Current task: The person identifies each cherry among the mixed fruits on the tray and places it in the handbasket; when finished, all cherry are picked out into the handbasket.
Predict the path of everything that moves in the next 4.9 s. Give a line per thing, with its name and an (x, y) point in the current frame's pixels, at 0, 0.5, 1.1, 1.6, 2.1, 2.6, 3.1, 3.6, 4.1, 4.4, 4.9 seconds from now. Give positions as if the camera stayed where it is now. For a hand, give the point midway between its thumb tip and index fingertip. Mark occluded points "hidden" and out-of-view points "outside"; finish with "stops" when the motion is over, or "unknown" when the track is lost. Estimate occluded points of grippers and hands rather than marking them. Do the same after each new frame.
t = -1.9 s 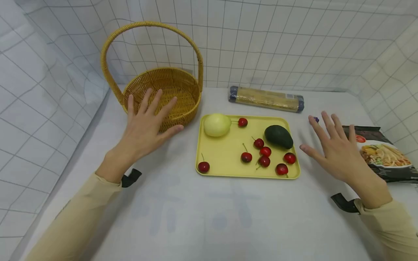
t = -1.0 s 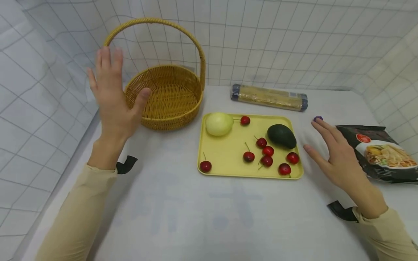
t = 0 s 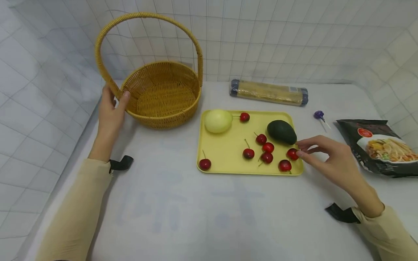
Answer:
red cherry: (293, 154) (293, 152) (295, 156) (295, 153) (287, 138) (252, 118) (218, 85) (193, 99) (192, 99) (189, 92) (189, 92)
left hand: (113, 85) (121, 91) stops
right hand: (293, 152) (288, 157) (287, 158) (286, 156) (279, 141) (244, 119) (209, 89) (184, 100) (187, 93) (210, 92) (226, 101)

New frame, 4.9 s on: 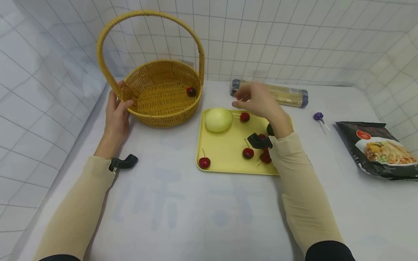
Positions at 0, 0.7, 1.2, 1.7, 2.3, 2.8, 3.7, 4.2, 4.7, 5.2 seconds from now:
red cherry: (244, 117) (242, 119) (238, 116) (240, 104) (218, 95) (201, 103) (181, 102) stops
right hand: (227, 102) (233, 117) (231, 119) (232, 105) (210, 97) (194, 104) (190, 95) (221, 101) (216, 117) (200, 148)

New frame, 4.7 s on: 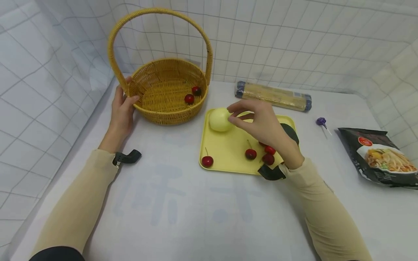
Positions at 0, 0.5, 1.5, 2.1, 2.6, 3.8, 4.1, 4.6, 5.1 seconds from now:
red cherry: (207, 162) (207, 162) (208, 162) (207, 155) (203, 137) (175, 108) stops
right hand: (222, 116) (205, 147) (199, 165) (198, 158) (194, 139) (198, 102) (219, 108) (245, 121) (243, 145)

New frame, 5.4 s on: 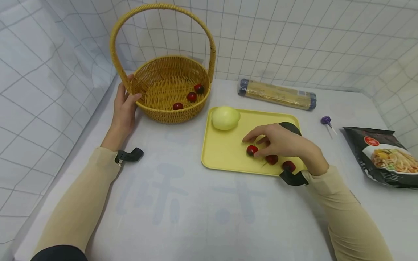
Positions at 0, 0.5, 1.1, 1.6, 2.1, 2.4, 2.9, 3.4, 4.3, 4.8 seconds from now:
red cherry: (252, 151) (245, 148) (241, 138) (216, 117) (189, 99) (182, 96) (172, 92) stops
right hand: (243, 149) (237, 151) (233, 141) (209, 119) (180, 101) (173, 97) (180, 82) (196, 86) (239, 110) (260, 126)

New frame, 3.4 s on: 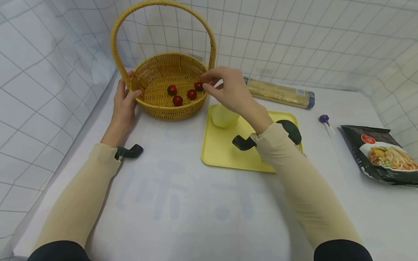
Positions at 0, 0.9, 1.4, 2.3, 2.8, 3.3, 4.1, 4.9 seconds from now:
red cherry: (269, 137) (269, 137) (269, 137) (269, 137) (265, 138) (262, 140) (251, 117) (203, 84)
dark green avocado: (289, 132) (289, 132) (289, 132) (291, 122) stops
right hand: (196, 83) (239, 108) (259, 124) (265, 129) (260, 135) (255, 140) (242, 119) (194, 85)

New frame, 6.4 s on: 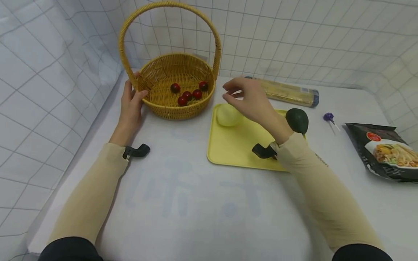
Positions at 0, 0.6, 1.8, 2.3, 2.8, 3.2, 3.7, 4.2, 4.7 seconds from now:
red cherry: (279, 145) (279, 145) (278, 144) (278, 142) (273, 137) (263, 124) (236, 100) (200, 86) (182, 89)
right hand: (217, 94) (244, 113) (269, 143) (271, 144) (265, 139) (256, 125) (229, 102) (192, 88) (175, 90)

